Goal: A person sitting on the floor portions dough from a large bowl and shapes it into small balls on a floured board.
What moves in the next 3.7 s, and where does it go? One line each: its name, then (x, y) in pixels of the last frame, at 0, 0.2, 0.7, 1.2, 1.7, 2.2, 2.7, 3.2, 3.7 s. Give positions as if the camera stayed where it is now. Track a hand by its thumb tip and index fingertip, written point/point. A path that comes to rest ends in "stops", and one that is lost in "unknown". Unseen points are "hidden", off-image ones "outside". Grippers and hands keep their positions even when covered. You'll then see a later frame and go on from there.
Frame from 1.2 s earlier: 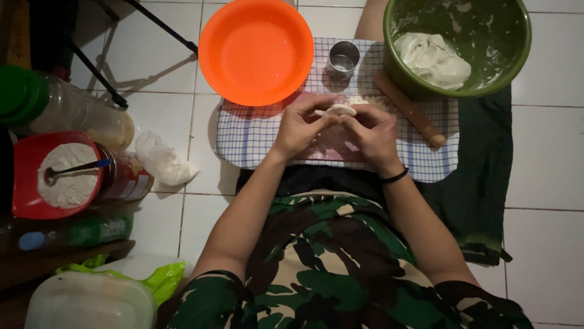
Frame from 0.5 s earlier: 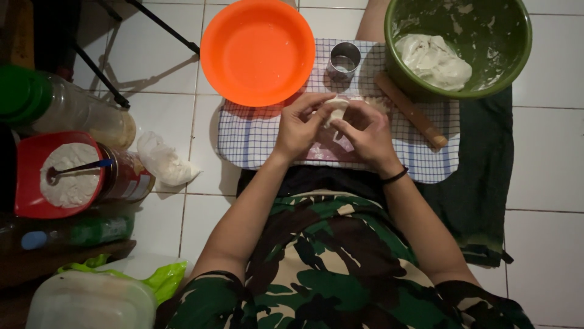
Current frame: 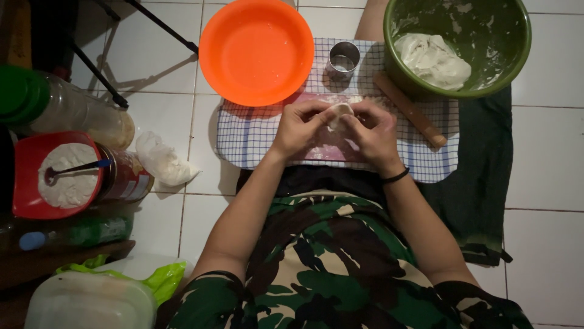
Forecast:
small flattened piece of white dough: (339, 114) (338, 112) (343, 111) (337, 110) (348, 107) (341, 112) (337, 106) (338, 97) (341, 108)
left hand: (337, 108)/(338, 104) (331, 105)/(332, 104) (338, 116)/(335, 99) (334, 110)/(331, 105) (345, 118)/(342, 101) (337, 110)/(334, 102) (340, 116)/(339, 90) (343, 104)/(341, 95) (348, 116)/(341, 90)
right hand: (339, 115)/(345, 109) (339, 117)/(344, 106) (346, 113)/(349, 105) (336, 126)/(343, 107) (349, 111)/(346, 108) (345, 111)/(345, 106) (342, 112)/(345, 102) (333, 110)/(342, 89) (338, 114)/(345, 100)

